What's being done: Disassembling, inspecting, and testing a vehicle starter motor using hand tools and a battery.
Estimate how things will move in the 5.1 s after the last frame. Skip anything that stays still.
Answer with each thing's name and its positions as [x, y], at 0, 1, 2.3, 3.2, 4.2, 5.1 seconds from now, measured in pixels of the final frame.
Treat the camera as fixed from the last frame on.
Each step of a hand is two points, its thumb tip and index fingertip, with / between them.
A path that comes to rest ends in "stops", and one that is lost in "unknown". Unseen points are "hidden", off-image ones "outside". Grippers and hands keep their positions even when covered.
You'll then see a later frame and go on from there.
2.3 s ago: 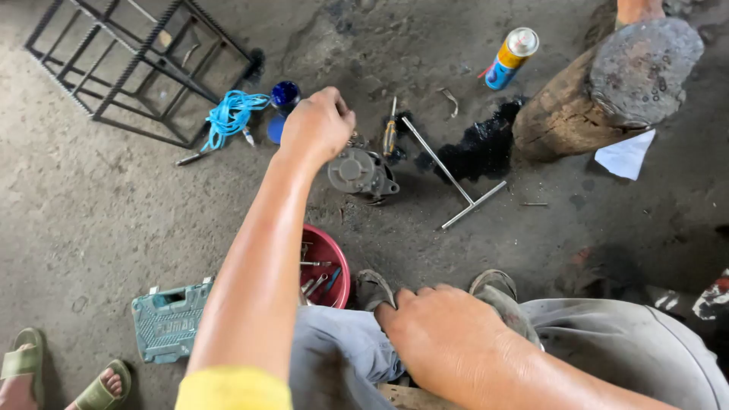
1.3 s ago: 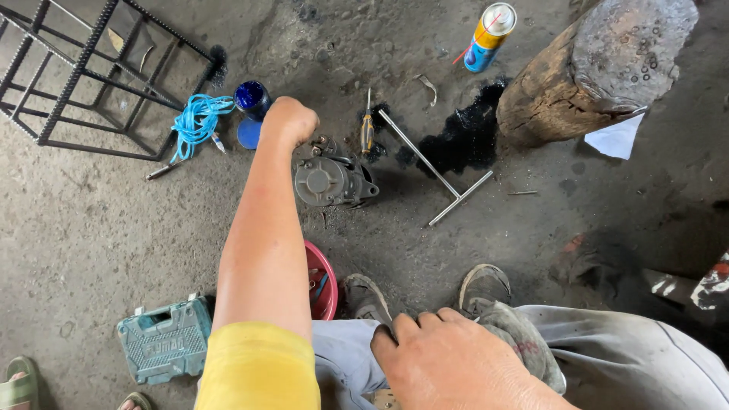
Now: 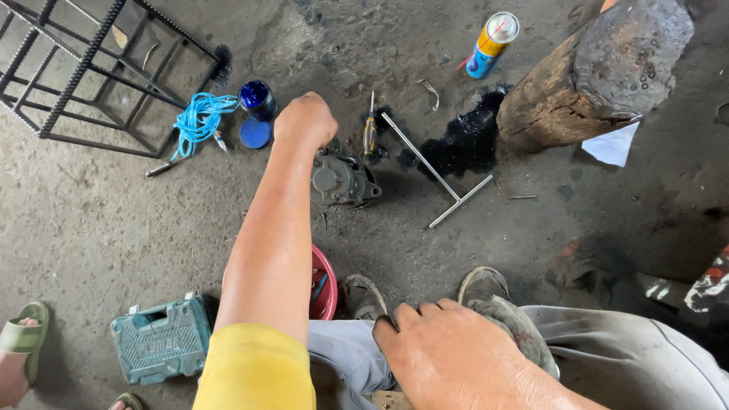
dirty grey rag: [518, 330] [520, 322] [394, 180] [366, 170] [381, 167] [369, 158]
left hand: [318, 125]/[313, 120] [312, 115]/[303, 116] [330, 199]/[302, 172] [333, 195]/[296, 189] [330, 198]/[291, 198] [329, 196]/[293, 199]
right hand: [403, 363]/[402, 342] [405, 355]/[404, 332] [358, 146]/[354, 137] [349, 130]/[347, 127] [364, 111]/[367, 122] [328, 136]/[325, 129]

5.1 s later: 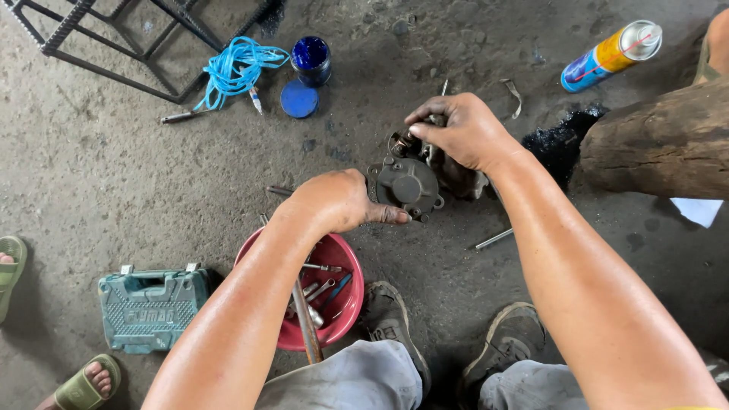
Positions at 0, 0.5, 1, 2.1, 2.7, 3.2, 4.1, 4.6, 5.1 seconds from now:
dirty grey rag: [459, 174] [463, 176] [470, 158] [473, 161] [452, 144] [484, 153] [465, 158] [452, 152] [446, 150]
left hand: [416, 220]/[357, 206] [414, 221]/[355, 203] [414, 224]/[360, 202] [398, 221]/[354, 199] [403, 226]/[367, 200] [366, 185]/[355, 196] [408, 226]/[350, 195] stops
right hand: [414, 136]/[411, 126] [427, 127]/[429, 126] [416, 125]/[416, 129] [422, 120]/[438, 124] [409, 129]/[427, 127] [433, 124]/[441, 125] [425, 137]/[423, 130] [427, 132]/[422, 132] [430, 124]/[429, 124]

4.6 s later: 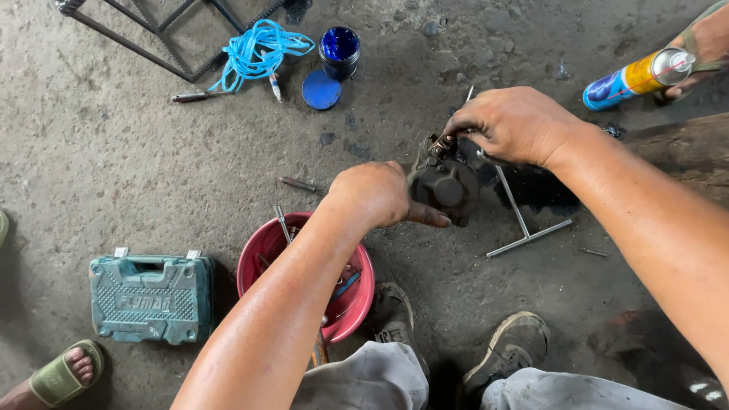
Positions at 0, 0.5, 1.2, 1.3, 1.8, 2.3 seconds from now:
dirty grey rag: [492, 157] [483, 155] [486, 170] [486, 170] [515, 191] outside
grey starter motor: [443, 186] [445, 186] [444, 186] [444, 186] [448, 187] [454, 320]
left hand: [457, 228]/[390, 194] [454, 227]/[390, 191] [452, 230]/[388, 190] [447, 228]/[387, 193] [464, 217]/[402, 187] [343, 216]/[410, 221]
right hand: [468, 135]/[462, 134] [470, 127]/[468, 127] [468, 145]/[470, 127] [468, 146]/[469, 129] [477, 158]/[478, 145] outside/[525, 403]

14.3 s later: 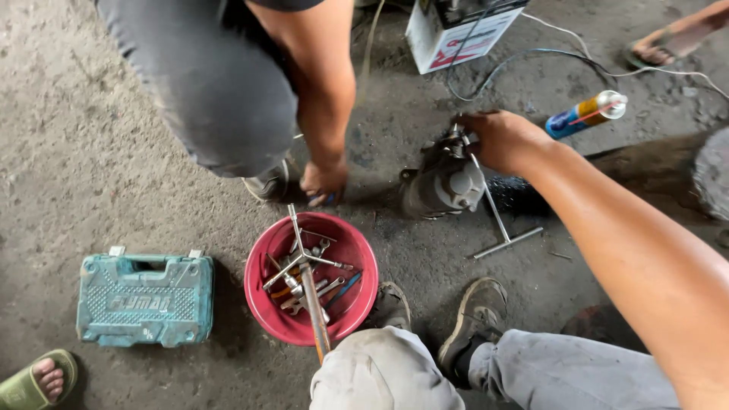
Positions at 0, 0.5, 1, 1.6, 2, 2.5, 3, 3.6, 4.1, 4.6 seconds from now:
dirty grey rag: hidden hidden outside outside outside outside [517, 186] outside outside outside
right hand: [468, 149]/[465, 136] outside/[647, 397] outside outside outside outside outside outside/[728, 341] outside outside/[698, 325]

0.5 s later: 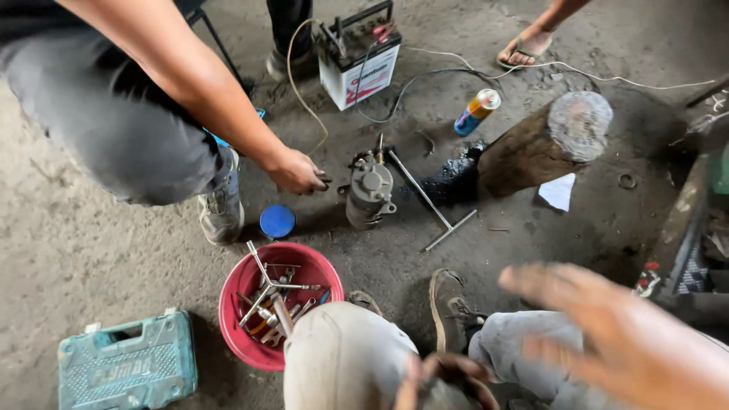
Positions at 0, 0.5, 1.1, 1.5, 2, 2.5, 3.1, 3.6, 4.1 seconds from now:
dirty grey rag: hidden outside [487, 391] [482, 346] [408, 311] [346, 146] [552, 252] [591, 161] [520, 246]
right hand: [526, 343]/[498, 274] outside outside outside outside/[468, 380] [440, 408]/[435, 389] [591, 234]/[518, 213] [633, 154]/[616, 139] [524, 194]/[493, 207]

